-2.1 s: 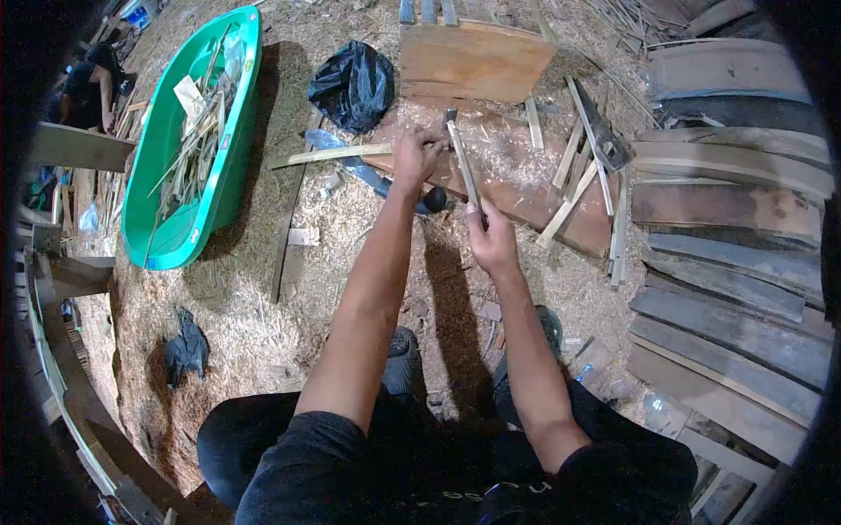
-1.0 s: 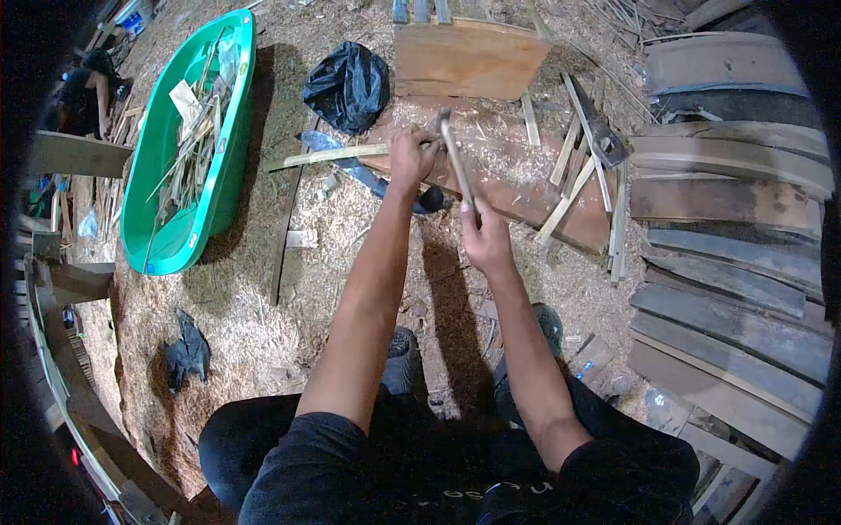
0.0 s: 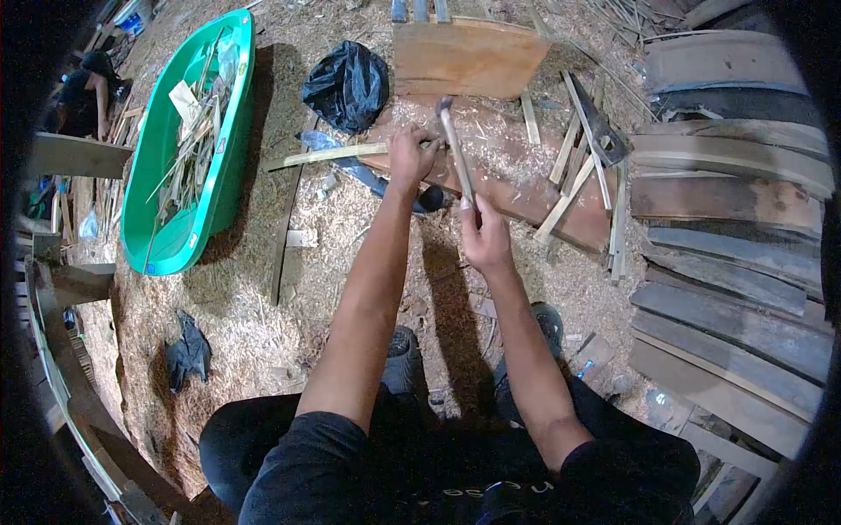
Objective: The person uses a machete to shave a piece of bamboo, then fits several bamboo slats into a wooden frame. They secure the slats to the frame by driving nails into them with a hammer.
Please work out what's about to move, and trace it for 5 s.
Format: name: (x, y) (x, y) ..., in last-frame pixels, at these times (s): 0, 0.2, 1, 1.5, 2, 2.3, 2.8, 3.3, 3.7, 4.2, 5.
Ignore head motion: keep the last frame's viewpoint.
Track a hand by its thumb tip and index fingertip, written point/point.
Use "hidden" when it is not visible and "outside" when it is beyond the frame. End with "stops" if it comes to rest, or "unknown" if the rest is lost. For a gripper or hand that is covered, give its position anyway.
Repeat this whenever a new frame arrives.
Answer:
wooden-handled hammer: (456, 152) (459, 148) (464, 145) (471, 155) (451, 158) (447, 154) (451, 152) (453, 146) (450, 153) (454, 144) (519, 93)
pale bamboo slat: (352, 151) (351, 151) (351, 151) (356, 155) (348, 158) (349, 159) (349, 157) (351, 158) (349, 158) (350, 159) (341, 176)
left hand: (440, 145)/(434, 141) (440, 144)/(434, 139) (439, 144)/(433, 139) (433, 150)/(431, 137) (427, 148)/(431, 133) (430, 148)/(432, 134) (433, 147)/(430, 135) (434, 148)/(434, 137) (432, 145)/(429, 132) (437, 147)/(431, 136) (433, 117)/(438, 113)
right hand: (462, 207)/(464, 204) (467, 200)/(468, 199) (470, 200)/(470, 198) (476, 203)/(476, 195) (466, 204)/(472, 177) (465, 204)/(471, 170) (464, 205)/(472, 175) (461, 206)/(475, 172) (459, 205)/(471, 173) (467, 201)/(478, 170) (478, 134)/(487, 135)

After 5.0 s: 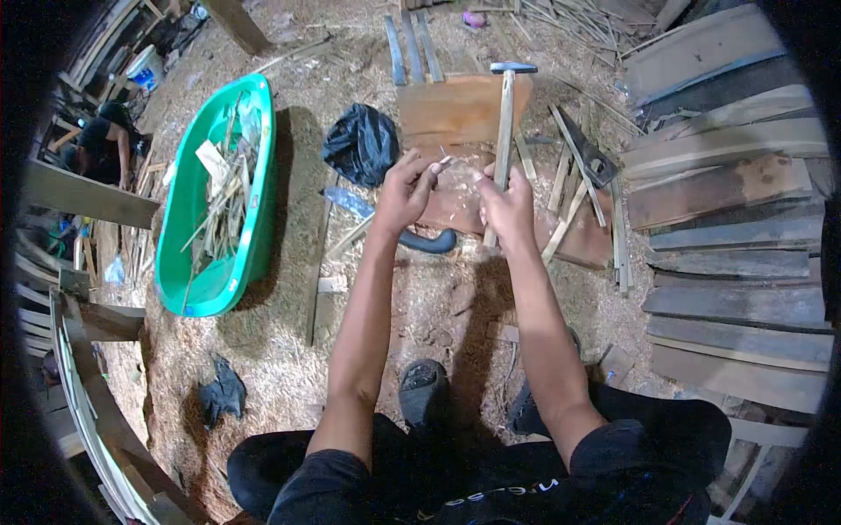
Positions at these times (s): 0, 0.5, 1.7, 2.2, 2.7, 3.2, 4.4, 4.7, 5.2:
wooden-handled hammer: (505, 138) (464, 30) (570, 76) (580, 100) (549, 59) (485, 82) (488, 74) (480, 72) (478, 67)
pale bamboo slat: (368, 223) (398, 89) (539, 85) (549, 122) (509, 93) (460, 109) (463, 96) (460, 92) (455, 89)
wooden frame with slats: (463, 108) (463, 108) (463, 108) (471, 103) (457, 165) (466, 179) (473, 167) stops
left hand: (438, 168)/(442, 165) (398, 86)/(402, 73) (366, 67)/(369, 71) (383, 69)/(406, 86) (342, 154)/(357, 152) (361, 170)/(392, 165) (452, 186)/(449, 166) (452, 174)/(450, 157) (455, 170)/(450, 159)
right hand: (476, 178)/(484, 178) (437, 62)/(435, 76) (544, 77)/(530, 81) (555, 100)/(545, 101) (512, 72)/(504, 74) (458, 103)/(466, 104) (459, 90)/(463, 89) (459, 92)/(462, 91) (456, 100)/(462, 90)

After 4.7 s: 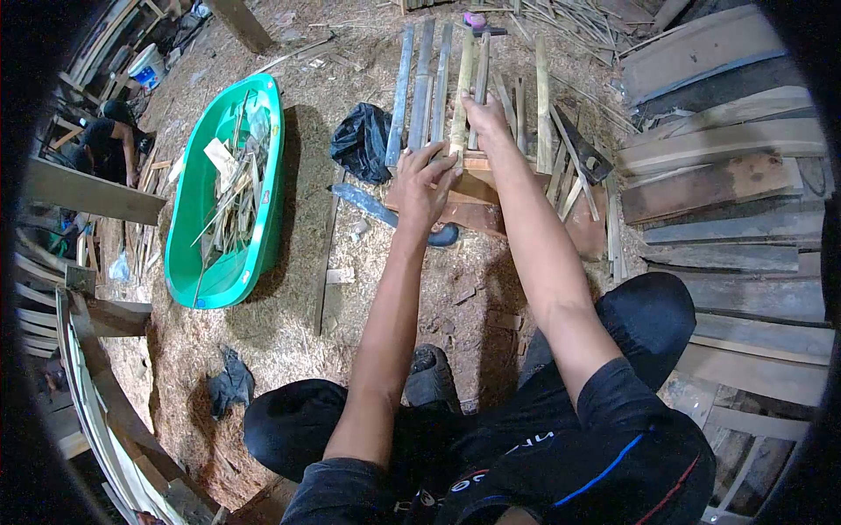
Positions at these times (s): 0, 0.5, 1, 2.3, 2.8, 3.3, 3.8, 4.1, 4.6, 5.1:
wooden-handled hammer: (481, 76) (479, 71) (484, 75) (483, 73) (483, 74) (489, 70) (480, 111) (487, 171) (492, 158) (495, 150)
pale bamboo slat: (463, 96) (458, 93) (466, 97) (464, 91) (464, 92) (462, 78) stops
left hand: (455, 172)/(453, 157) (458, 168)/(453, 158) (462, 170)/(454, 154) (458, 161)/(453, 154) stops
right hand: (461, 95)/(464, 94) (458, 103)/(464, 93) (457, 104)/(469, 93) (458, 106)/(466, 95) (458, 106)/(466, 95) (466, 98)/(473, 93) (482, 167)/(484, 166) (505, 232)/(507, 219) (512, 228)/(521, 210) (517, 229)/(526, 198)

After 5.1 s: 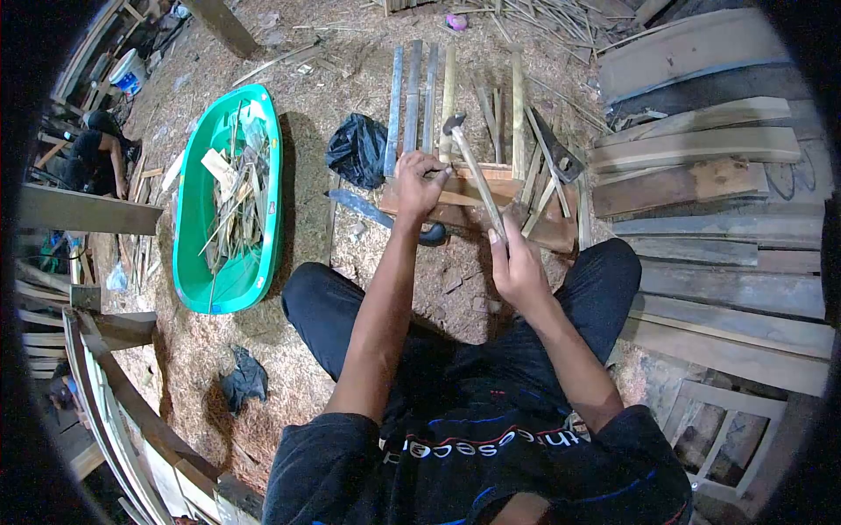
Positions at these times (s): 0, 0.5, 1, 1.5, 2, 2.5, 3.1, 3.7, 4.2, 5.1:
wooden-handled hammer: (478, 179) (481, 188) (479, 120) (462, 115) (458, 111) (458, 109) (475, 111) (476, 193) (481, 185) (484, 185)
right hand: (496, 242)/(503, 216) (498, 239)/(500, 224) (465, 155)/(474, 148) (451, 146)/(455, 139) (450, 145)/(454, 137) (451, 144)/(454, 136) (476, 153)/(484, 149) (497, 250)/(503, 231) (501, 243)/(506, 222) (504, 246)/(511, 225)

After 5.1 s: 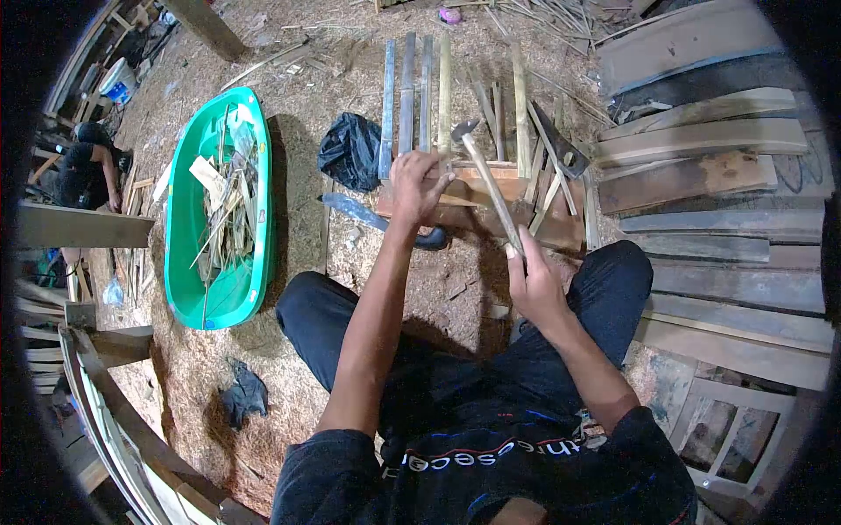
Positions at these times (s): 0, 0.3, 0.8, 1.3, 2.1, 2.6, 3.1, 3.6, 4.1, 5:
wooden-handled hammer: (490, 185) (484, 190) (488, 188) (488, 194) (478, 199) (479, 192) (487, 195) (493, 193) (496, 184) (482, 196)
right hand: (514, 253)/(520, 229) (510, 253)/(514, 230) (515, 256)/(519, 229) (514, 256)/(520, 230) (512, 254)/(516, 228) (510, 254)/(515, 229) (510, 252)/(514, 229) (510, 242)/(511, 227) (510, 225)/(504, 224) (514, 250)/(515, 217)

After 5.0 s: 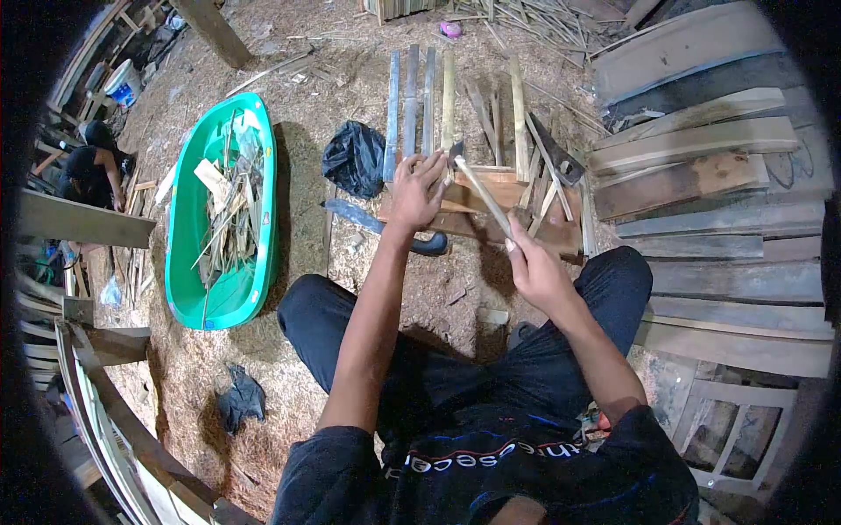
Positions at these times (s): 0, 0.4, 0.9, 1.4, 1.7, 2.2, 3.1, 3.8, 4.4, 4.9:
wooden-handled hammer: (484, 196) (492, 166) (488, 175) (482, 195) (483, 192) (480, 198) (484, 185) (517, 143) (489, 195) (517, 153)
right hand: (514, 247)/(515, 216) (518, 239)/(522, 203) (522, 237)/(522, 201) (518, 246)/(512, 215) (519, 247)/(516, 213) (514, 244)/(511, 212) (523, 233)/(522, 199) (533, 222)/(540, 185) (527, 238)/(527, 207) (533, 228)/(539, 191)

